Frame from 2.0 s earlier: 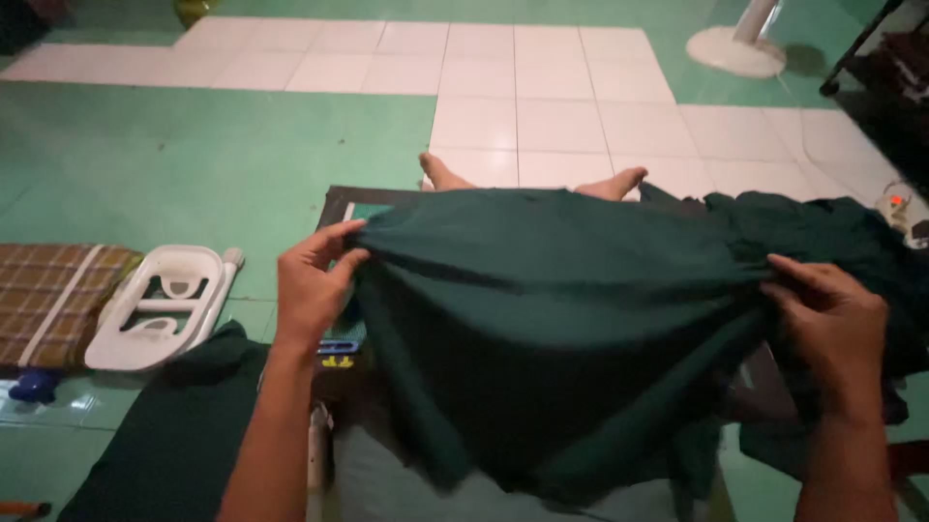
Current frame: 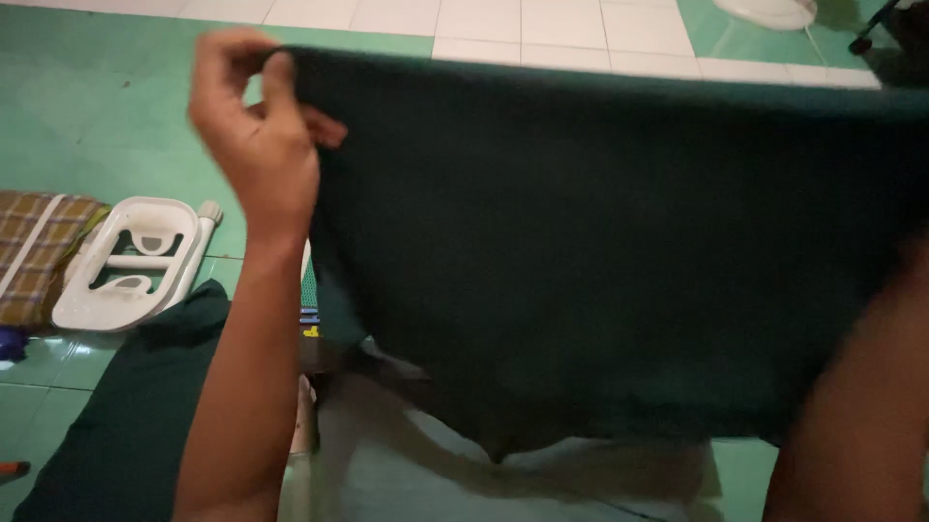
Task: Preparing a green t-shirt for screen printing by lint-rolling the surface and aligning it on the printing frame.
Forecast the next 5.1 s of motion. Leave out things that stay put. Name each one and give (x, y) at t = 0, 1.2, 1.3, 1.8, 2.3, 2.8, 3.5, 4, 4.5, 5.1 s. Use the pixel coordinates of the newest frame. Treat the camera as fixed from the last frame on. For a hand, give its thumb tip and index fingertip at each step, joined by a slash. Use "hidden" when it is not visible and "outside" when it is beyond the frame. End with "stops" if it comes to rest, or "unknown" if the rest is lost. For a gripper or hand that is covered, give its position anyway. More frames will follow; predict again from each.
dark green t-shirt: (595, 246) (536, 248) (536, 251) (524, 254) (529, 253) (529, 253) (529, 253) (537, 248) stops
blue thread snips: (309, 315) (309, 315) (309, 315) (309, 315) (309, 315) (321, 318) (246, 302) (224, 344) stops
left hand: (275, 50)/(274, 54) (460, 318)/(446, 250) (456, 322)/(442, 253) (447, 327)/(431, 255) (448, 328)/(428, 256) (315, 329)/(333, 302) (271, 303)/(256, 295) (356, 283)/(323, 273) (220, 217)/(222, 206) (253, 401)/(247, 426)
right hand: outside/(919, 95) (695, 294)/(714, 256) (731, 297)/(763, 260) (810, 275)/(823, 250) (626, 292)/(646, 254) (636, 285)/(656, 251) (642, 283)/(662, 253) (640, 288)/(658, 256) (639, 291)/(655, 258) (640, 287)/(661, 253)

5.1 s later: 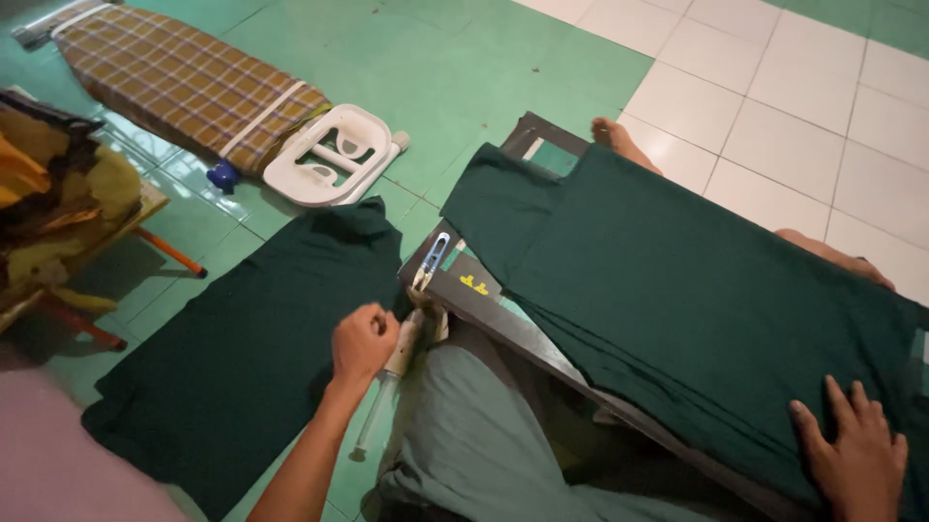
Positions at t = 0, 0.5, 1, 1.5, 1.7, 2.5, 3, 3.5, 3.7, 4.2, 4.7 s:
dark green t-shirt: (711, 312) (711, 312) (694, 323) (699, 337) (687, 332) stops
white lint roller with syringe handle: (402, 348) (367, 347) (312, 295) (575, 298) (618, 322) (581, 320) (592, 291) (625, 220) (636, 205) (582, 268) (598, 203)
left hand: (390, 315)/(378, 333) (383, 363)/(365, 352) (329, 328)/(305, 305) (567, 321)/(573, 281) (626, 354)/(614, 314) (557, 398)/(555, 341) (541, 386)/(554, 342) stops
right hand: (794, 402)/(835, 381) (790, 405)/(825, 383) (683, 372)/(715, 327) (668, 404)/(687, 367) (613, 419)/(614, 386) (618, 350)/(620, 338) (626, 319)/(634, 306) (653, 249)/(660, 235) (663, 232)/(671, 220) (621, 297)/(617, 281) (629, 227)/(631, 219)

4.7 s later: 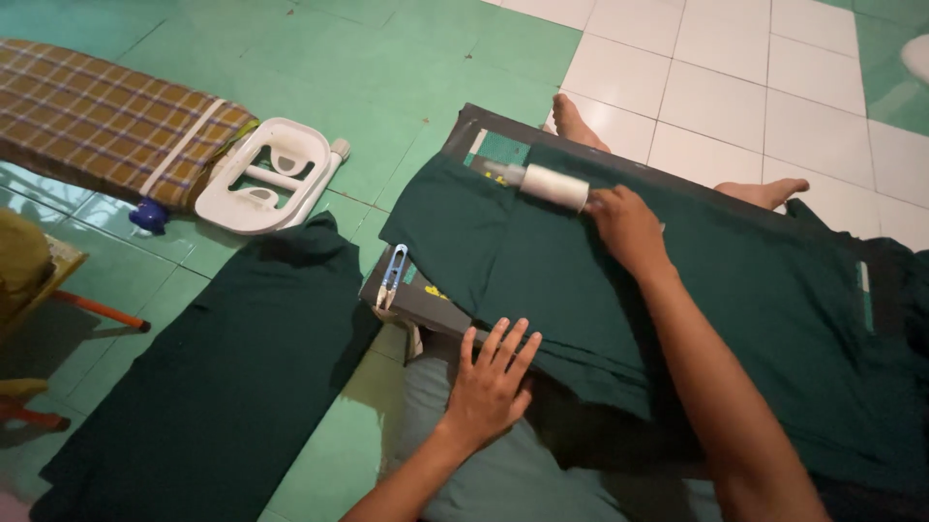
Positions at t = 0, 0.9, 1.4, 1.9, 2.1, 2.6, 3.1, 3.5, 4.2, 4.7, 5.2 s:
white lint roller with syringe handle: (556, 187) (626, 252) (617, 300) (636, 197) (646, 176) (676, 273) (673, 286) (688, 203) (716, 291) (716, 323) (734, 212)
left hand: (526, 378)/(539, 336) (586, 428)/(551, 343) (621, 443)/(620, 362) (602, 430)/(624, 363) (593, 428)/(624, 366) (644, 455)/(637, 367) (659, 410)/(689, 379) (659, 411)/(690, 382) (679, 482)/(725, 406) (719, 447)/(755, 419) (718, 445)/(759, 420)
right hand: (590, 207)/(590, 199) (663, 290)/(662, 270) (659, 330)/(655, 311) (673, 222)/(669, 209) (679, 200)/(677, 189) (727, 309)/(716, 279) (719, 314)/(711, 294) (730, 233)/(722, 217) (779, 332)/(759, 299) (765, 355)/(754, 334) (774, 239)/(770, 242)

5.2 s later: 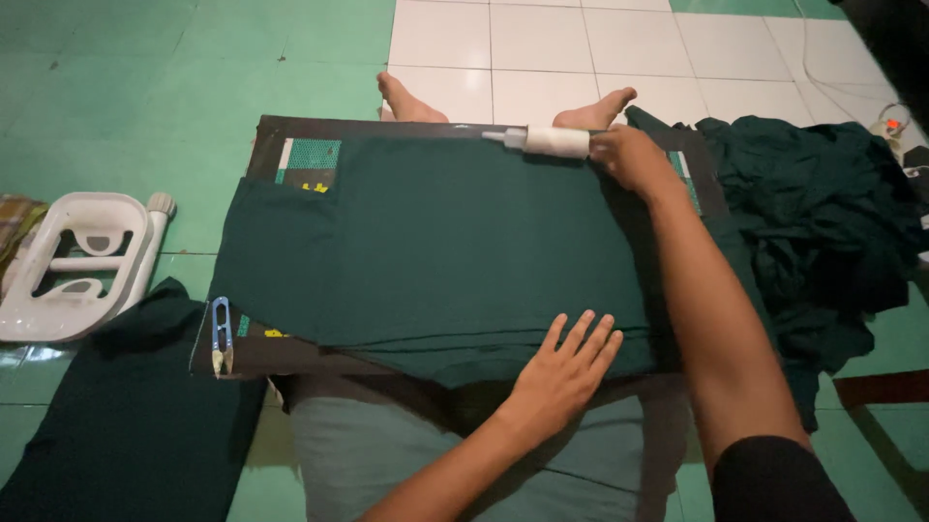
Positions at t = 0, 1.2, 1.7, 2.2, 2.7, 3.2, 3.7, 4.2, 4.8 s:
white lint roller with syringe handle: (557, 142) (512, 242) (506, 154) (566, 172) (600, 262) (589, 154) (657, 154) (679, 277) (663, 183)
left hand: (595, 372)/(619, 336) (515, 384)/(517, 335) (503, 365)/(514, 334) (564, 416)/(521, 324) (625, 410)/(637, 313) (619, 409)/(638, 316) (668, 421)/(657, 312) (679, 427)/(703, 328) (678, 435)/(703, 333)
right hand: (598, 156)/(597, 160) (569, 260)/(551, 236) (556, 169)/(546, 156) (623, 197)/(614, 175) (662, 279)/(647, 257) (636, 171)/(616, 156) (699, 183)/(693, 161) (733, 300)/(721, 286) (718, 205)/(697, 185)

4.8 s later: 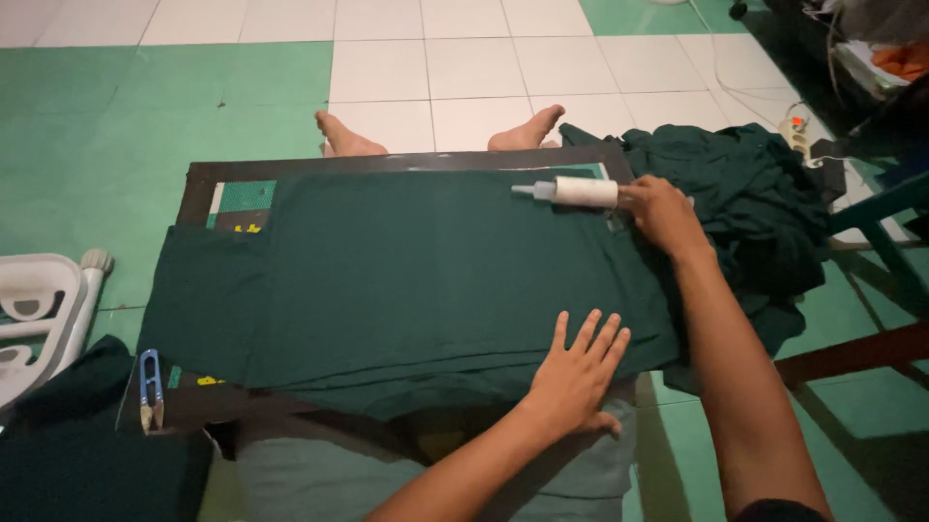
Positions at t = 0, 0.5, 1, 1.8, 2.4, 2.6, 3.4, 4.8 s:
white lint roller with syringe handle: (585, 193) (607, 154) (665, 234) (658, 256) (639, 259) (665, 239) (587, 238) (335, 229)
blue thread snips: (151, 390) (151, 390) (151, 390) (151, 390) (151, 390) (151, 390) (164, 365) (163, 371)
left hand: (619, 433)/(628, 331) (640, 431)/(635, 331) (596, 228)/(604, 220) (619, 198)/(596, 170) (464, 310)/(433, 254) (343, 353)/(301, 313) (215, 382)/(195, 353) (160, 392)/(152, 373)
right hand: (635, 209)/(615, 193) (640, 189)/(645, 171) (658, 287)/(678, 287) (654, 294)/(671, 303) (662, 312)/(672, 301) (684, 297)/(695, 281) (589, 278)/(629, 280) (357, 299)/(357, 276)

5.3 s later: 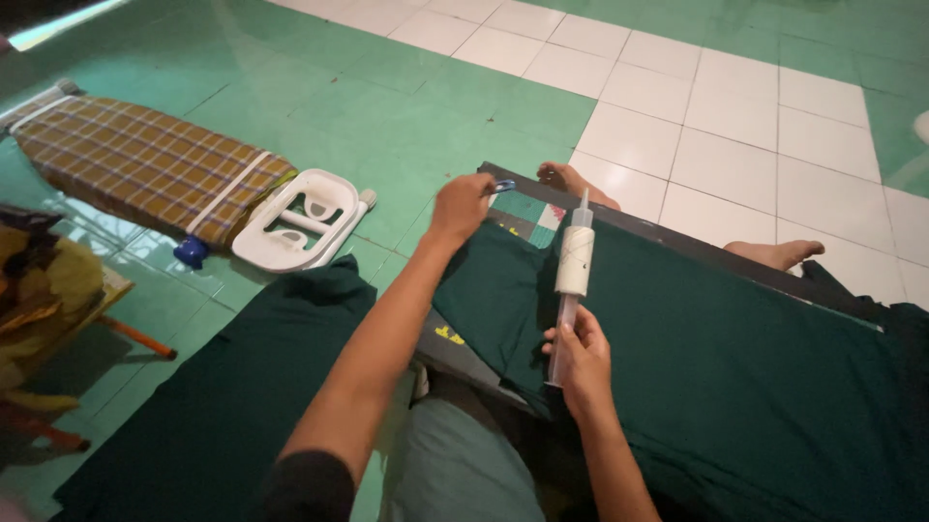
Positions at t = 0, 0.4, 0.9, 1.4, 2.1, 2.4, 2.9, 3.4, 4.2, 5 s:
white lint roller with syringe handle: (575, 261) (573, 263) (525, 254) (506, 270) (522, 266) (517, 265) (489, 244) (442, 213) (488, 275) (406, 231)
blue thread snips: (498, 187) (522, 188) (509, 191) stops
left hand: (486, 195)/(492, 192) (515, 194)/(519, 186) (530, 312)/(525, 301) (486, 307)/(478, 288) (502, 315)/(489, 292) (500, 301)/(479, 294) (476, 282)/(458, 273) (431, 264)/(411, 258) (457, 326)/(446, 314) (383, 303)/(372, 300)
right hand: (565, 326)/(569, 307) (559, 328)/(565, 308) (495, 351)/(512, 301) (558, 283)/(565, 258) stops

